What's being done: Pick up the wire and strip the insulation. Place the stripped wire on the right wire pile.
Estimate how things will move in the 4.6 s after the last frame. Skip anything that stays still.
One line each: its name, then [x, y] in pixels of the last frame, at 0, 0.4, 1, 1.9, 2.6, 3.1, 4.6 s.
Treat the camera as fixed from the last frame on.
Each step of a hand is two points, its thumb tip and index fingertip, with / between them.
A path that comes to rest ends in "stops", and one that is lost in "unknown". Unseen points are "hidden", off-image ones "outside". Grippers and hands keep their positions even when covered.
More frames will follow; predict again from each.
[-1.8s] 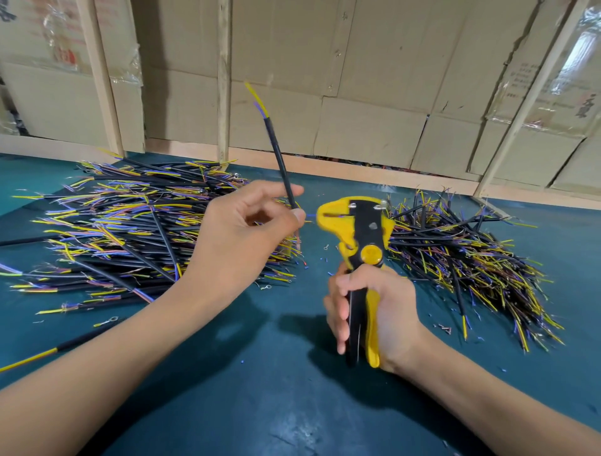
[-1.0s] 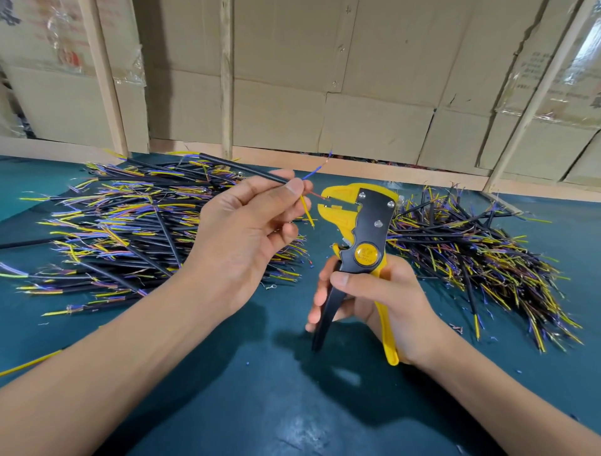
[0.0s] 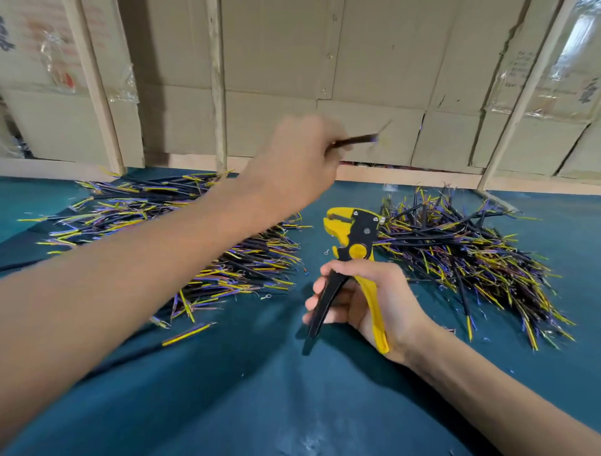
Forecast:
yellow and black wire stripper: [353, 261] [357, 262] [363, 259] [364, 257] [404, 232] [447, 224] [396, 237]
short black wire with colored leads: hidden hidden [260, 248] [271, 252] [296, 298] [348, 277] [293, 294]
short black wire with colored leads: hidden hidden hidden [272, 302] [294, 323] stops
left hand: [335, 145]/[340, 149] [287, 232]/[289, 211] [275, 252]/[267, 241] [308, 242]/[322, 230] [329, 269]/[344, 258] [329, 297]/[344, 308] [331, 273]/[335, 270]
right hand: [328, 273]/[317, 278] [328, 270]/[320, 277] [337, 262]/[328, 268] [335, 271]/[330, 271] [355, 247]/[359, 234] [398, 221]/[411, 221] [353, 252]/[351, 238]

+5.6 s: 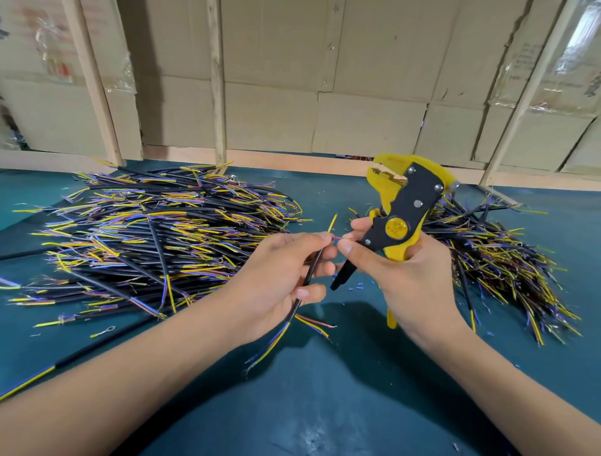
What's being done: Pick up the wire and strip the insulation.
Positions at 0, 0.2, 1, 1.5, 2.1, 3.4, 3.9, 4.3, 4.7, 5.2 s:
yellow and black wire stripper: [392, 236] [389, 235] [388, 233] [362, 254] [362, 258] [361, 259] [362, 259] [379, 250] [366, 253] [392, 244]
short black wire with colored leads: [303, 287] [303, 288] [298, 280] [281, 263] [282, 272] [268, 224] [272, 232] [270, 232] [346, 152] hidden
left hand: [329, 240]/[337, 249] [330, 235]/[337, 243] [324, 232]/[328, 227] [304, 210]/[307, 204] [308, 214]/[310, 211] [298, 202]/[306, 198] [305, 205]/[313, 203] [307, 210]/[319, 200] [362, 154]/[392, 136] [292, 289]/[311, 258]
right hand: [344, 245]/[358, 228] [339, 248]/[349, 231] [347, 248]/[341, 240] [331, 285]/[319, 278] [332, 292]/[328, 290] [331, 289]/[319, 278] [339, 290]/[325, 285] [369, 287]/[351, 284] [354, 262]/[330, 267] [372, 247]/[353, 247]

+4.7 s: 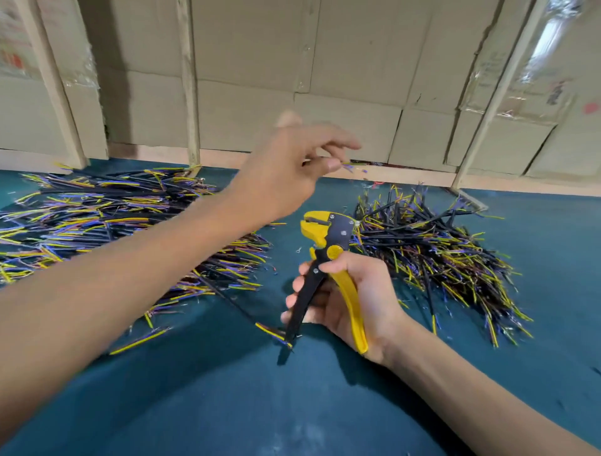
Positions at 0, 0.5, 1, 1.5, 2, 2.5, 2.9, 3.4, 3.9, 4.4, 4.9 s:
yellow and black wire stripper: [331, 262] [357, 252] [372, 238] [353, 245] [346, 250] [321, 276] [322, 278] [328, 272] [323, 273] [323, 276] [320, 281]
short black wire with colored leads: [228, 300] [228, 300] [253, 300] [261, 332] [231, 330] [205, 303] [202, 301] [203, 303] [203, 298] stops
left hand: [328, 162]/[356, 145] [258, 298]/[278, 266] [265, 267]/[281, 250] [292, 299]/[297, 292] [274, 278]/[273, 271] [243, 241]/[245, 240] [244, 243]/[246, 242] [245, 245]/[247, 244] [249, 251]/[248, 247] [248, 254]/[250, 248] [245, 240]/[248, 246]
right hand: [318, 272]/[295, 276] [338, 255]/[319, 255] [339, 253]/[330, 238] [303, 268]/[315, 252] [300, 272]/[307, 257] [290, 296]/[280, 306] [293, 301]/[286, 311] [298, 308]/[307, 311] [296, 294]/[285, 306] [297, 303]/[291, 312] [294, 306]/[289, 314]

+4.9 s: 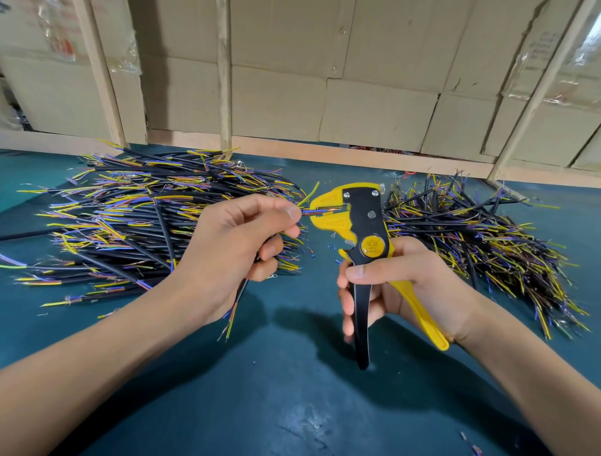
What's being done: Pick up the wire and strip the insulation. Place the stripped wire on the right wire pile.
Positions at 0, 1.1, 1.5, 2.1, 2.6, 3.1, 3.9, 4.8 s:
yellow and black wire stripper: [371, 256] [385, 236] [426, 215] [522, 196] [533, 202] [498, 197] [401, 233] [399, 239]
short black wire with colored leads: [252, 269] [267, 202] [335, 227] hidden hidden hidden hidden hidden
short black wire with colored leads: hidden hidden hidden hidden hidden hidden [306, 234] [297, 255]
short black wire with colored leads: hidden hidden hidden hidden hidden hidden [296, 243] [307, 346]
left hand: [294, 214]/[297, 219] [310, 201]/[315, 158] [312, 220]/[317, 175] [219, 178]/[221, 161] [244, 160]/[281, 142] [246, 222]/[244, 221] [317, 233]/[316, 232] [307, 206]/[346, 192]
right hand: [344, 279]/[337, 288] [360, 226]/[337, 243] [380, 220]/[384, 218] [490, 168]/[485, 197] [485, 193]/[490, 196] [464, 187]/[497, 168] [371, 231]/[376, 217] [370, 245]/[363, 247]

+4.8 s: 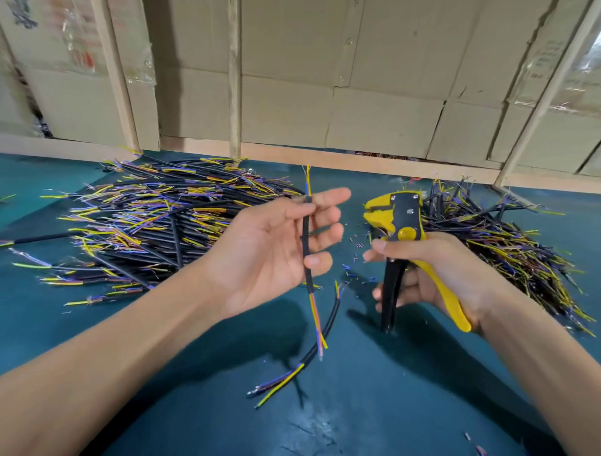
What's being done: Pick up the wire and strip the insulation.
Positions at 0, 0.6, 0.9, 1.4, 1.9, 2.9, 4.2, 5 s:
yellow and black wire stripper: [405, 244] [379, 256] [394, 241] [411, 233] [392, 248] [381, 255] [401, 245] [386, 258]
short black wire with colored leads: [307, 259] [304, 229] [323, 206] [317, 209] [277, 175] [266, 157] [265, 174] [253, 195]
left hand: [316, 212]/[354, 199] [299, 184]/[320, 165] [347, 247]/[349, 236] [339, 248]/[347, 241] [310, 198]/[317, 192] [307, 196]/[316, 180] [300, 191]/[305, 183] [318, 194]/[312, 182]
right hand: [377, 250]/[370, 251] [338, 294]/[335, 264] [352, 263]/[349, 239] [361, 242]/[367, 226] [355, 254]/[348, 264] [351, 252]/[352, 269] [367, 243]/[360, 257] [352, 261]/[351, 272]

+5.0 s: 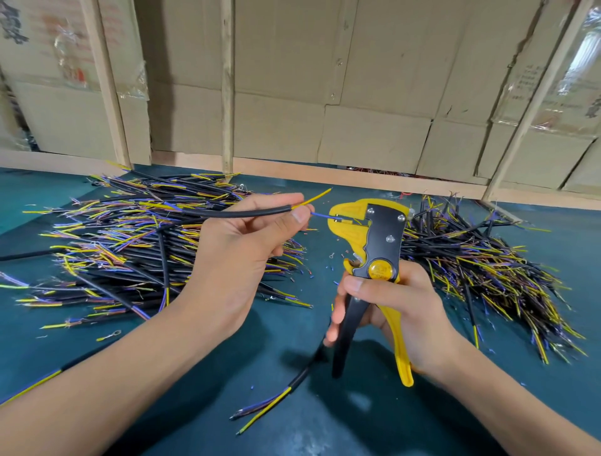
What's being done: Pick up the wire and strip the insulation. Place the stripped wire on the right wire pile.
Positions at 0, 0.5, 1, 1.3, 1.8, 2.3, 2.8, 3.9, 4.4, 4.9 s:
yellow and black wire stripper: [377, 278] [390, 271] [444, 246] [464, 242] [434, 249] [417, 253] [408, 255] [382, 269] [405, 255] [404, 253]
short black wire with colored leads: [242, 214] [241, 217] [340, 214] [361, 249] hidden hidden hidden hidden hidden hidden
short black wire with colored leads: [306, 369] [306, 369] [306, 369] [306, 369] [306, 369] [313, 287] [302, 290] [312, 230] [298, 233] [312, 232]
left hand: [308, 214]/[302, 201] [309, 218]/[304, 205] [319, 215]/[317, 216] [334, 235]/[340, 236] [337, 234]/[347, 219] [327, 290]/[326, 300] [330, 260]/[342, 272] [339, 274]/[339, 260] [333, 277]/[336, 274] [330, 277]/[338, 277]
right hand: [343, 282]/[341, 293] [348, 288]/[357, 307] [418, 229]/[406, 244] [440, 226]/[436, 241] [414, 240]/[407, 251] [388, 243]/[383, 256] [361, 262]/[365, 253] [336, 295]/[342, 279] [360, 262]/[367, 254] [359, 258]/[362, 255]

